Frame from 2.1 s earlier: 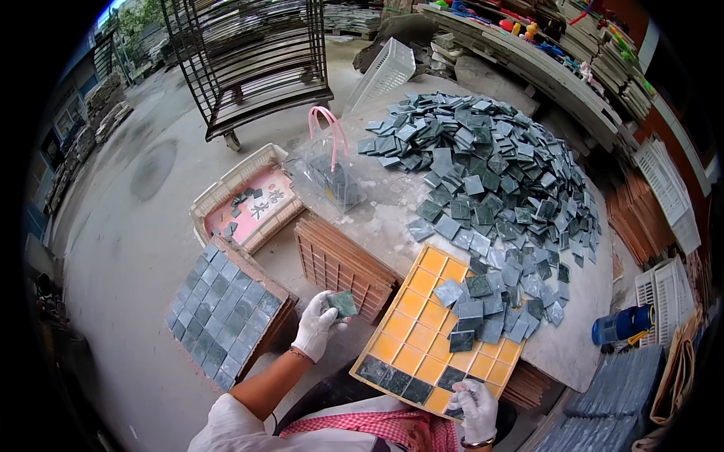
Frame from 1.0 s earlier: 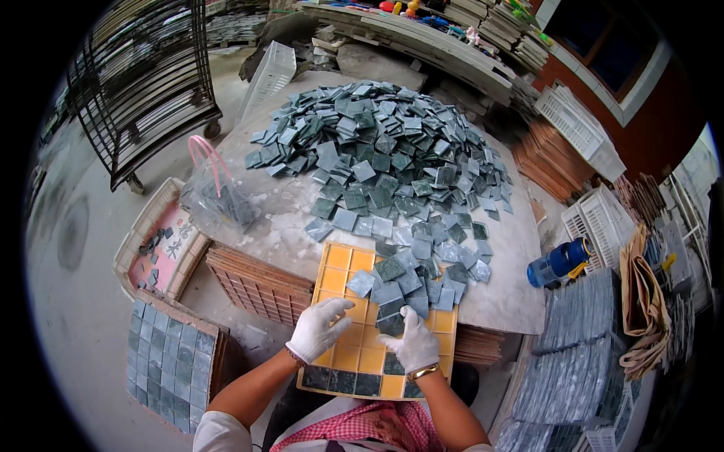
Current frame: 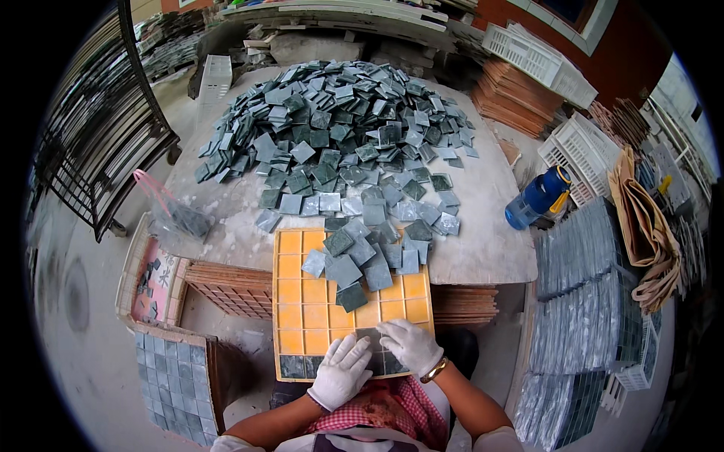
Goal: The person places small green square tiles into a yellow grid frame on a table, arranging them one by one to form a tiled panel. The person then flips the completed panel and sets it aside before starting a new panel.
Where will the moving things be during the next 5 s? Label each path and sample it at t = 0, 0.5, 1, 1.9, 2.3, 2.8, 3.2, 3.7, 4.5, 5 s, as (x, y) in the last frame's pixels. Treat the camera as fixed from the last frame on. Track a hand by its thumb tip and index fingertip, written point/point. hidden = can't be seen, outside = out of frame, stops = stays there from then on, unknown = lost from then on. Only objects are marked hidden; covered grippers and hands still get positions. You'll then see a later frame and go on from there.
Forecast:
dark green square tile: (352, 297) (352, 297) (352, 295) (404, 316) (421, 312) hidden hidden hidden (147, 265) hidden
grey-green square tile: (379, 277) (386, 294) (401, 312) hidden hidden (414, 309) stops
dark green mottled tile: hidden hidden hidden (349, 293) (349, 293) (349, 293) (349, 293) (349, 293) (371, 324) (370, 335)
left hand: (367, 375)/(370, 351) (342, 329)/(337, 300) (352, 312)/(348, 285) (398, 331)/(399, 305) (417, 324)/(417, 296) (340, 329)/(337, 313) (336, 326)/(335, 313) (377, 344)/(372, 330) (155, 278)/(150, 269) (345, 320)/(332, 289)
right hand: (382, 340)/(377, 327) (393, 290)/(393, 279) (401, 330)/(404, 302) (419, 345)/(418, 323) (439, 333)/(442, 316) (418, 322)/(415, 307) (401, 317)/(416, 296) (401, 317)/(408, 303) (383, 318)/(384, 309) (379, 334)/(382, 325)

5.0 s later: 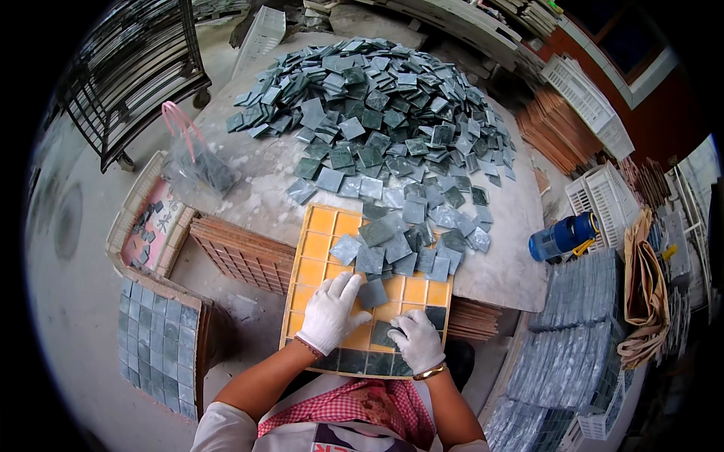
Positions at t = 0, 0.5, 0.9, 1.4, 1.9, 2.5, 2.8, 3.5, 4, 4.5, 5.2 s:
grey-green square tile: (372, 294) (366, 299) hidden hidden hidden (302, 330) stops
green square tile: hidden (398, 247) (399, 242) (381, 289) (362, 318) (333, 331) stops
grey-green square tile: hidden (373, 262) (373, 262) (373, 262) (373, 262) (373, 262) (373, 262) (366, 302) (357, 336) stops
pale-backed green tile: (345, 250) (345, 250) (345, 250) (345, 250) (345, 250) (345, 250) (345, 250) (345, 250) (345, 250) (345, 250) (290, 261)
left hand: (363, 313)/(358, 279) (362, 317)/(360, 288) (348, 349)/(354, 322) (361, 351)/(372, 329) (353, 373)/(361, 353) (301, 347)/(300, 314) (302, 344)/(305, 317) (313, 351)/(319, 322) (308, 344)/(309, 321) (341, 291)/(338, 264) (296, 278)/(284, 247)
right hand: (391, 333)/(396, 324) (385, 341)/(380, 326) (392, 253)/(406, 237) (385, 299)/(393, 286) (366, 336)/(368, 307) (341, 348)/(341, 317) (331, 345)/(333, 320) (372, 308)/(374, 288) (360, 334)/(360, 320) (361, 336)/(368, 321) (363, 334)/(368, 322)

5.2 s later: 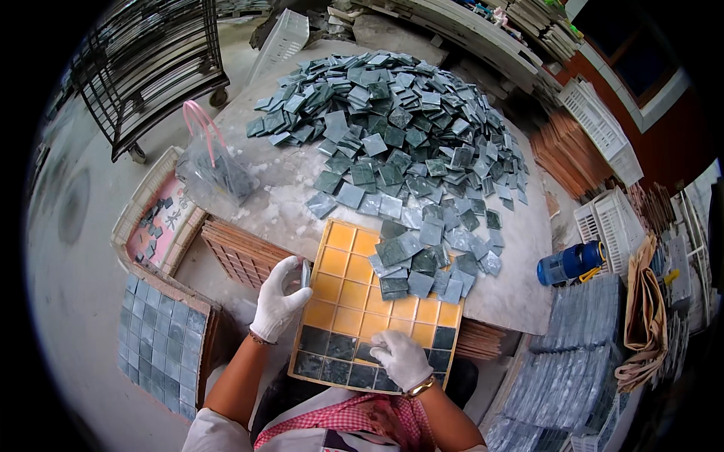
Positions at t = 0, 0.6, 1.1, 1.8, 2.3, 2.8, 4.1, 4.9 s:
pale-backed green tile: (305, 275) (355, 292) stops
grey-green square tile: hidden (358, 336) (370, 346) hidden hidden hidden hidden hidden
dark green square tile: (394, 288) (394, 288) (394, 288) (394, 288) (391, 282) (396, 307) (348, 321) hidden
left hand: (310, 292)/(299, 260) (351, 348)/(361, 324) (349, 329)/(348, 320) (352, 308)/(356, 279) (355, 302)/(359, 285) (286, 303)/(284, 289) (329, 351)/(326, 318) (384, 280)/(381, 257)
right hand: (372, 349)/(378, 339) (396, 312)/(398, 302) (379, 342)/(380, 335) (377, 316)/(384, 297) (381, 292)/(408, 262) (387, 316)/(410, 288) (352, 337)/(354, 313) (403, 311)/(419, 284)

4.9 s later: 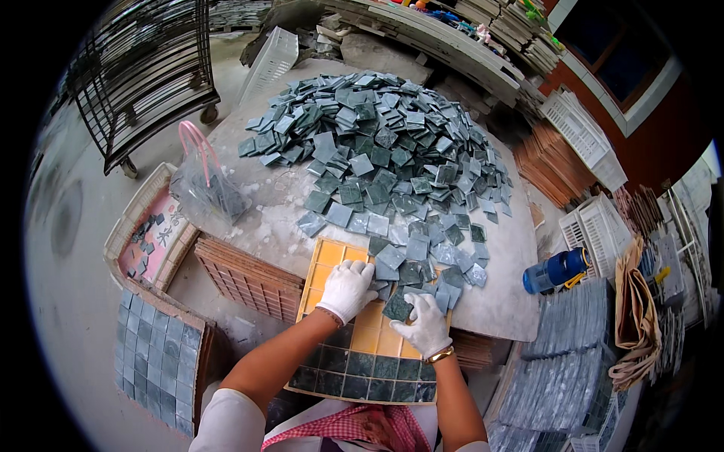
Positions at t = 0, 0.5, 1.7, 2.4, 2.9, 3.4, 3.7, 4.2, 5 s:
dark green square tile: (398, 307) (389, 340) stops
dark green veined tile: hidden hidden hidden (364, 356) (368, 360) (439, 329) (411, 313) (414, 317) (399, 372)
grey-green square tile: (412, 298) (412, 298) (419, 338) (413, 340) stops
green square tile: hidden hidden hidden hidden hidden hidden hidden (401, 271) (373, 265)
left hand: (372, 295)/(369, 272) (358, 331)/(357, 322) (353, 339)/(359, 326) (350, 362)/(358, 347) (354, 369)/(366, 346) (423, 340)/(435, 320) (395, 326)/(404, 304) (404, 331)/(411, 307) (382, 283)/(395, 247)
right hand: (392, 324)/(406, 297) (386, 350)/(391, 327) (412, 351)/(421, 324) (409, 337)/(408, 326) (437, 327)/(445, 311) (450, 343)/(456, 332) (433, 339)/(438, 327) (414, 331)/(414, 314) (401, 352)/(397, 336)

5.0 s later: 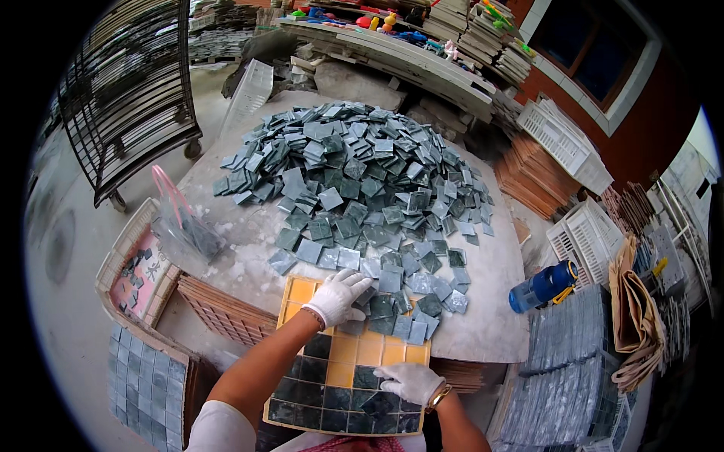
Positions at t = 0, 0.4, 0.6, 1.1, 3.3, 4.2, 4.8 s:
green square tile: (348, 300) (328, 298) (327, 343) (325, 354) hidden hidden hidden
dark green square tile: (382, 306) (387, 316) (369, 355) (340, 370) (369, 351) hidden hidden
dark green square tile: hidden hidden (384, 322) (384, 322) (399, 350) (393, 354) (393, 354)
green square tile: hidden hidden (406, 327) (406, 327) (406, 327) (412, 329) (434, 340)
left hand: (360, 316)/(371, 280) (349, 312)/(339, 294) (320, 317)/(337, 339) (333, 339)/(330, 339) (359, 371)/(365, 353) (385, 364)/(389, 343) (367, 374)/(373, 357)
right hand: (383, 385)/(379, 368) (385, 330)/(390, 302) (367, 369)/(370, 339) (340, 386)/(341, 362) (401, 344)/(396, 338) (411, 341)/(419, 316) (448, 340)/(428, 335)

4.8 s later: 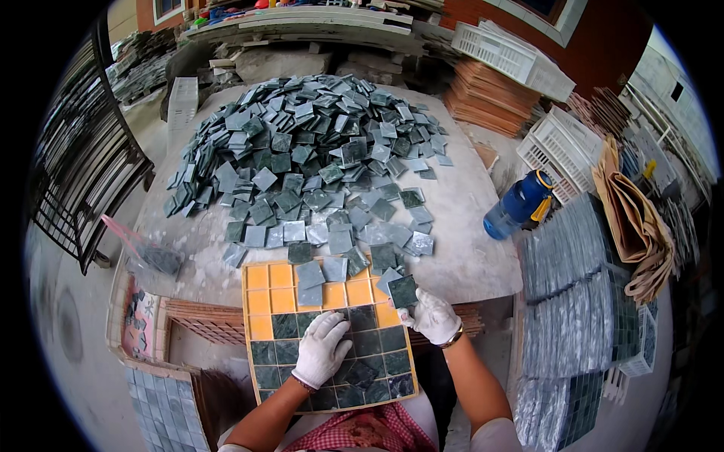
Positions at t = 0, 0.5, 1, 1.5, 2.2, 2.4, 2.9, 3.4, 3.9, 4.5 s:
green square tile: (403, 292) (387, 316) stops
grey-green square tile: (335, 269) (335, 269) (375, 275) (340, 273) (358, 286) (362, 290) stops
green square tile: hidden hidden hidden (409, 226) (391, 287) stops
green square tile: hidden hidden hidden hidden (379, 250) (379, 250) (379, 250) (380, 237) (382, 258) (384, 266)
left hand: (347, 344)/(347, 325) (372, 306)/(377, 288) (371, 292)/(368, 264) (340, 291)/(334, 263) (357, 302)/(353, 273) (362, 303)/(357, 277) (357, 293)/(359, 282) (360, 273)/(363, 251) (359, 271)/(356, 252) (357, 280)/(356, 263)
right hand: (420, 288)/(398, 288) (389, 312)/(387, 300) (401, 295)/(404, 270) (395, 230)/(406, 217) (392, 297)/(392, 271) (387, 295)/(384, 277) (382, 264)/(390, 241) (397, 250)/(392, 236) (385, 256)/(382, 245) (398, 271)/(398, 262)

